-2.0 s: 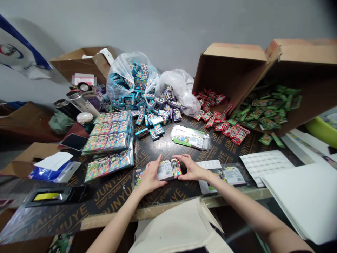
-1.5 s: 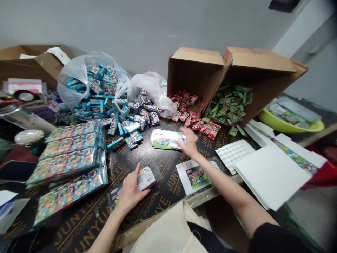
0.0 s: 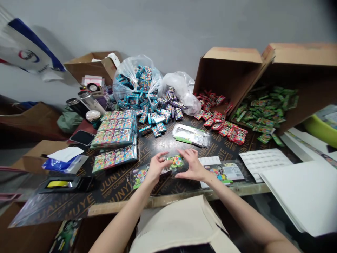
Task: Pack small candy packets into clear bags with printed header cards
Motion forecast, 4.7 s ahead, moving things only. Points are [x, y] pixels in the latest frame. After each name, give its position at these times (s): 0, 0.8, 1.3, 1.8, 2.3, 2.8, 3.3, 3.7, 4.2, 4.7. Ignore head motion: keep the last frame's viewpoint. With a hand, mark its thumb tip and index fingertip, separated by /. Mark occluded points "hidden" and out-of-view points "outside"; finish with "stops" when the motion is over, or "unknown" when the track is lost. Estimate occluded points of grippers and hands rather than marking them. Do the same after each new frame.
clear bag with printed card: [147, 174] [153, 170] [172, 168] [176, 170] [181, 171] [183, 171] [185, 169] [184, 170] [183, 172] [181, 171]
green candy packet: [175, 162] [176, 163] [177, 150] [175, 153] [180, 153] [180, 154] hidden hidden hidden hidden
left hand: [173, 162]/[169, 153] [163, 178]/[160, 153] [170, 158]/[165, 149] [169, 152]/[169, 154] [177, 154]/[174, 155] [176, 155]/[176, 155] [178, 157]/[183, 156] [179, 156]/[182, 158] [179, 158]/[178, 160] [179, 158]/[178, 159]
right hand: [177, 179]/[176, 155] [180, 171]/[176, 153] [183, 144]/[183, 140] [184, 148]/[183, 144] [188, 150]/[185, 151] [186, 152]/[185, 151] [199, 152]/[198, 150] [198, 160]/[199, 163] [182, 153]/[184, 154] [178, 151]/[179, 149]

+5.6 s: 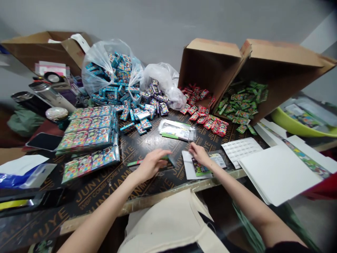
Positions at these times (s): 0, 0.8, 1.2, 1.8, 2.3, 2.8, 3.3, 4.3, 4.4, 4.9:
clear bag with printed card: [150, 163] [166, 175] [165, 176] [165, 175] [164, 176] [159, 173] [85, 164] [85, 160] stops
clear bag with printed card: hidden hidden hidden hidden hidden hidden [174, 132] [156, 163] [148, 175] [154, 173]
left hand: [165, 164]/[170, 155] [159, 159]/[158, 159] [160, 162]/[161, 164] [160, 164]/[166, 161] [164, 163]/[160, 165] [154, 171]/[155, 163] [105, 170]/[109, 160] [156, 182]/[157, 156] [155, 181]/[157, 157] [153, 163]/[159, 160]
right hand: [191, 150]/[190, 151] [169, 154]/[170, 144] [173, 157]/[173, 147] [175, 147]/[175, 146] [161, 157]/[166, 157] [168, 142]/[169, 136] [181, 141]/[177, 138] [158, 166]/[162, 160] [160, 174]/[159, 162] [159, 153]/[160, 145]

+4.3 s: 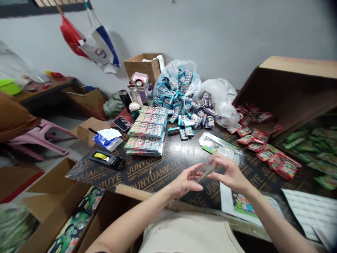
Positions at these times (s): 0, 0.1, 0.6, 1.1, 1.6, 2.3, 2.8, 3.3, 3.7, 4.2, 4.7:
clear bag with printed card: [204, 172] [194, 179] [199, 181] [198, 178] [200, 170] [201, 168] [201, 165] [202, 167] stops
left hand: [203, 189]/[204, 165] [202, 188]/[204, 166] [202, 171]/[206, 170] [199, 165]/[199, 167] [198, 167]/[198, 164] [195, 166]/[196, 165] [195, 167]/[196, 164] [195, 166]/[196, 164] [196, 169]/[198, 164] stops
right hand: [207, 175]/[210, 171] [207, 184]/[205, 171] [208, 164]/[208, 155] [203, 166]/[200, 160] [204, 170]/[202, 164] [204, 171]/[202, 167] [207, 169]/[206, 160] [206, 165]/[204, 163] [207, 164]/[206, 172] [204, 165]/[204, 156] [205, 162]/[204, 157]

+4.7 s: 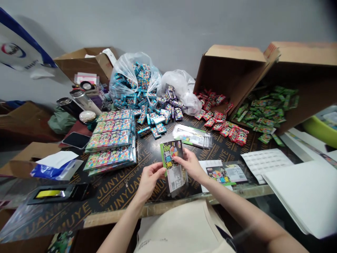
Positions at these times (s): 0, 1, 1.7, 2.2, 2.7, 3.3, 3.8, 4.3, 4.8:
clear bag with printed card: [174, 165] [169, 160] [174, 176] [174, 180] [175, 182] [172, 181] [144, 183] stops
blue candy packet: hidden hidden hidden hidden hidden hidden hidden [154, 151] [173, 178]
left hand: [167, 169]/[169, 163] [166, 172]/[164, 164] [165, 157]/[170, 155] [171, 164]/[171, 161] [172, 170]/[174, 169] [167, 170]/[167, 170] [118, 180]/[113, 178] [147, 171]/[144, 166] [167, 170]/[163, 156]
right hand: [175, 159]/[175, 153] [174, 171]/[172, 166] [182, 148]/[178, 148] [181, 159]/[178, 157] [184, 167]/[179, 161] [182, 175]/[182, 157] [157, 140]/[148, 128] [156, 161]/[151, 135] [178, 188]/[167, 160]

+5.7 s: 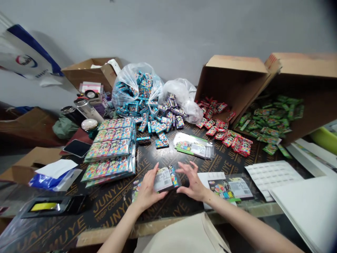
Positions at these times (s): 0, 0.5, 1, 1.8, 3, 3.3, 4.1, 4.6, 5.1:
clear bag with printed card: [156, 183] [156, 186] [152, 188] [158, 189] [166, 183] [159, 187] [155, 191] [163, 187] [164, 183]
blue candy packet: [173, 176] [174, 181] [176, 182] [178, 183] hidden hidden hidden hidden hidden
purple candy packet: [180, 122] [179, 118] [171, 159] [187, 182] hidden hidden hidden hidden hidden
red candy packet: hidden hidden hidden hidden hidden [225, 133] [184, 170] [182, 182] hidden
green candy packet: [270, 149] [270, 149] [270, 149] [270, 149] [270, 149] [270, 149] [270, 149] [270, 149] [237, 156]
left hand: [164, 190]/[159, 164] [166, 198]/[166, 173] [169, 158]/[173, 157] [167, 199]/[166, 170] [175, 189]/[169, 162] [167, 191]/[168, 169] [176, 182]/[175, 174] [168, 197]/[168, 168] [169, 187]/[171, 168]
right hand: [177, 192]/[177, 166] [178, 123]/[183, 115] [177, 167]/[178, 154] [187, 189]/[184, 167] [188, 173]/[186, 159] [223, 134]/[220, 131] [185, 182]/[184, 161] [185, 196]/[180, 170] [246, 142]/[256, 136]

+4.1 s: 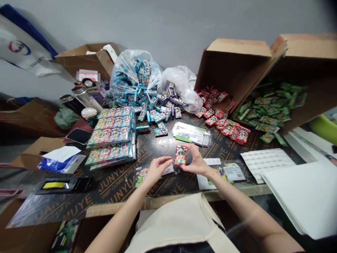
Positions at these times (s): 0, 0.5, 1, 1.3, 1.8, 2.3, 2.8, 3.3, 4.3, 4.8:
clear bag with printed card: [153, 173] [161, 170] [162, 167] [164, 167] [155, 173] [156, 173] [151, 176] [151, 176] [177, 168] [177, 174]
red candy packet: [181, 155] [179, 166] hidden hidden hidden hidden hidden hidden hidden hidden
green candy packet: [267, 138] [267, 138] [234, 144] [215, 148] [182, 154] [181, 161] [176, 163] [175, 168] [171, 147] [175, 153]
left hand: [173, 165]/[172, 159] [166, 179]/[165, 154] [167, 171]/[169, 154] [169, 172]/[176, 163] [185, 153]/[188, 154] [170, 183]/[166, 156] [175, 164]/[173, 159] [172, 167]/[168, 155] [167, 158]/[170, 155] [169, 154]/[171, 152]
right hand: [181, 166]/[180, 147] [181, 178]/[177, 155] [243, 130]/[253, 124] [264, 134]/[276, 132] [191, 165]/[194, 149] [183, 173]/[182, 152] [177, 178]/[178, 156] [179, 179]/[177, 155] [180, 142]/[181, 141] [184, 150]/[184, 144]

